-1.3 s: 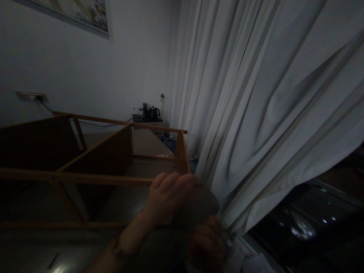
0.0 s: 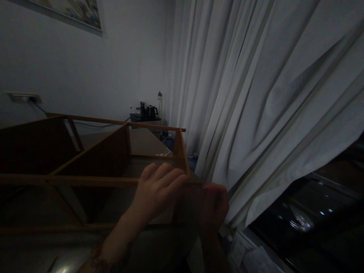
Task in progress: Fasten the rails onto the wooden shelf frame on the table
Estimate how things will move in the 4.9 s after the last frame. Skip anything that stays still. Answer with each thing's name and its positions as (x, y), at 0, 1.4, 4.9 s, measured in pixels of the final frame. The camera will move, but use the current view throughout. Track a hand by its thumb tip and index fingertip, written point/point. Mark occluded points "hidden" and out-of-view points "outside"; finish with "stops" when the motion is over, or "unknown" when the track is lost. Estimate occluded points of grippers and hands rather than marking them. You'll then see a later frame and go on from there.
left hand: (191, 182)/(184, 181) (189, 182)/(185, 182) outside/(41, 266)
right hand: (213, 187)/(205, 191) (209, 188)/(201, 191) (147, 220)/(151, 222)

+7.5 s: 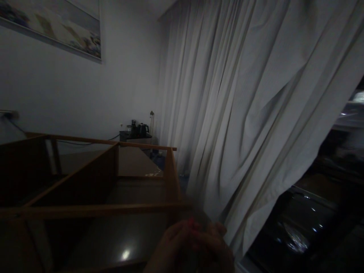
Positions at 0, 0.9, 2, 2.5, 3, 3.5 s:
right hand: (197, 240)/(195, 235) (190, 227)/(190, 225) (182, 217)/(180, 218) (182, 210)/(191, 201) (176, 209)/(185, 195) unknown

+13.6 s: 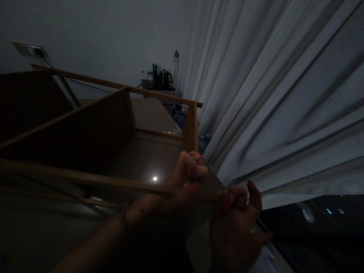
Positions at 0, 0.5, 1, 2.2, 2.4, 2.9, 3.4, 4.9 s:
left hand: (199, 187)/(192, 179) (200, 182)/(190, 175) (199, 178)/(191, 170) (201, 183)/(191, 174) (200, 183)/(192, 174) stops
right hand: (257, 213)/(246, 181) (224, 217)/(213, 213) (196, 240)/(182, 233) (196, 241)/(179, 226) (206, 237)/(187, 221) (204, 239)/(189, 217) (200, 234)/(185, 218) (193, 238)/(176, 228)

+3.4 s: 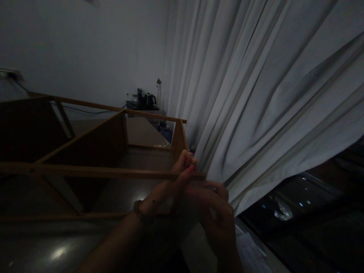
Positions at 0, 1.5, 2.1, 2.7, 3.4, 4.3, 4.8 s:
right hand: (197, 198)/(187, 190) (193, 199)/(183, 195) (192, 199)/(188, 202) (196, 203)/(196, 199) (200, 193)/(199, 208) (195, 203)/(185, 207) (191, 207)/(183, 195)

